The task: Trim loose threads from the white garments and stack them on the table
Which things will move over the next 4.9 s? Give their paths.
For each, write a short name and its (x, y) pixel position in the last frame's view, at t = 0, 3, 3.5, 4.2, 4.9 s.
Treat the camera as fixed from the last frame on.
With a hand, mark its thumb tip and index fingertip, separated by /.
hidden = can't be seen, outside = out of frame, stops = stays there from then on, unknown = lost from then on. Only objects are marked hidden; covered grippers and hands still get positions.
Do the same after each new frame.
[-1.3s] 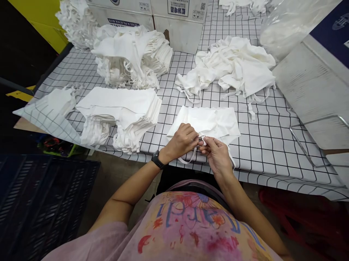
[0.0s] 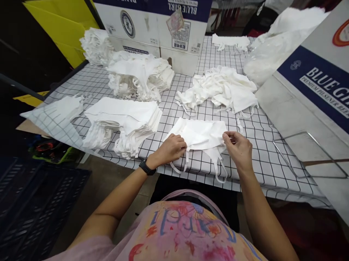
white strappy garment: (198, 136) (122, 112) stops
white strappy garment: hidden hidden (195, 97) (200, 125) (203, 128)
left hand: (186, 148)/(185, 151) (96, 119)/(92, 113) (186, 107)/(187, 102) (180, 132)/(184, 133) (184, 121)/(185, 120)
right hand: (224, 135)/(224, 136) (199, 120)/(198, 119) (203, 98)/(203, 93) (225, 129)/(225, 132) (218, 118)/(218, 121)

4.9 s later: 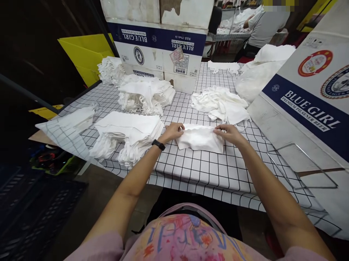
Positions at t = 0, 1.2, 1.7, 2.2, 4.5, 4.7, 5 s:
white strappy garment: (200, 138) (218, 136) (222, 125) (222, 121) hidden (220, 170) (199, 151)
left hand: (182, 132)/(184, 131) (187, 130)/(179, 128) (184, 105)/(171, 105) (182, 99)/(169, 94) unknown
right hand: (213, 130)/(214, 133) (264, 120)/(263, 121) (270, 119)/(272, 122) (275, 112)/(278, 113) unknown

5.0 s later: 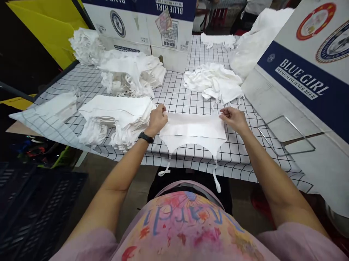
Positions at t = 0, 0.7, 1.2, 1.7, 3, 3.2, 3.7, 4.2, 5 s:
left hand: (163, 118)/(166, 112) (204, 140)/(211, 135) (213, 153)/(220, 144) (213, 153)/(220, 143) (212, 153)/(220, 143) (213, 153)/(220, 143) (200, 137)/(202, 129) (201, 134)/(200, 136) (203, 131)/(204, 133)
right hand: (220, 116)/(219, 113) (228, 152)/(226, 156) (210, 173)/(208, 177) (211, 164)/(208, 165) (246, 172)/(240, 167) (243, 157)/(236, 154) (226, 143)/(224, 141) (213, 136)/(211, 138) (208, 133)/(208, 134)

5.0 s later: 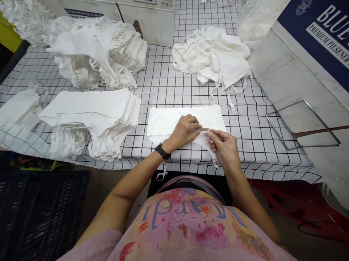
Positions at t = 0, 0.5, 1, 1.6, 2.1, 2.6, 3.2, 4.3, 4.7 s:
white strappy garment: (187, 124) (186, 124) (186, 124) (186, 124) (185, 124) (185, 124) (185, 124) (188, 131) (184, 139)
left hand: (201, 128)/(201, 130) (201, 128)/(200, 131) (200, 129)/(199, 131) (202, 130)/(200, 132) (201, 129)/(198, 135) (200, 129)/(196, 137) (199, 128)/(197, 133) (172, 150)/(171, 140) (172, 150)/(171, 140)
right hand: (207, 132)/(207, 132) (204, 130)/(204, 133) (207, 131)/(209, 136) (199, 132)/(200, 135) (199, 131)/(202, 136) (200, 133)/(201, 136) (207, 133)/(209, 145) (159, 171)/(161, 168) (174, 206)/(176, 210)

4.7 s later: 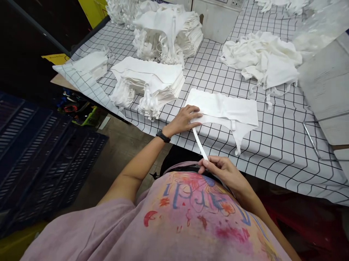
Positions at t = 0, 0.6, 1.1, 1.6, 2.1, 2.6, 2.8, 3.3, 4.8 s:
white strappy garment: (222, 112) (222, 113) (223, 109) (221, 106) (221, 106) (221, 105) (221, 106) stops
left hand: (202, 125)/(202, 117) (202, 124)/(202, 117) (218, 143)/(224, 140) (208, 140)/(210, 144) (208, 135)/(209, 138) (206, 131)/(207, 132) (200, 117)/(203, 116) (203, 109)/(203, 112) (205, 111)/(202, 115)
right hand: (202, 160)/(198, 168) (237, 179)/(229, 173) (225, 141)/(219, 139) (212, 124)/(208, 129) (209, 125)/(208, 125) (208, 121)/(208, 124) (209, 116)/(211, 121) (206, 112)/(208, 117) (204, 111)/(210, 119)

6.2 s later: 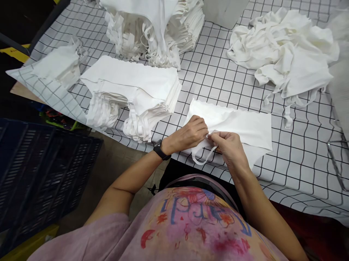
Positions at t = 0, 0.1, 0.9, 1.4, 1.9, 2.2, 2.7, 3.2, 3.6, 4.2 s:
left hand: (206, 133)/(204, 137) (206, 133)/(205, 136) (207, 134)/(208, 137) (208, 134)/(207, 137) (207, 133)/(205, 139) (204, 133)/(205, 138) (210, 131)/(209, 133) (210, 131)/(208, 136) (210, 130)/(208, 135) (211, 132)/(212, 133)
right hand: (209, 137)/(216, 144) (210, 136)/(215, 143) (212, 137)/(215, 144) (210, 136)/(215, 144) (211, 139)/(219, 146) (212, 138)/(218, 146) (215, 133)/(218, 140) stops

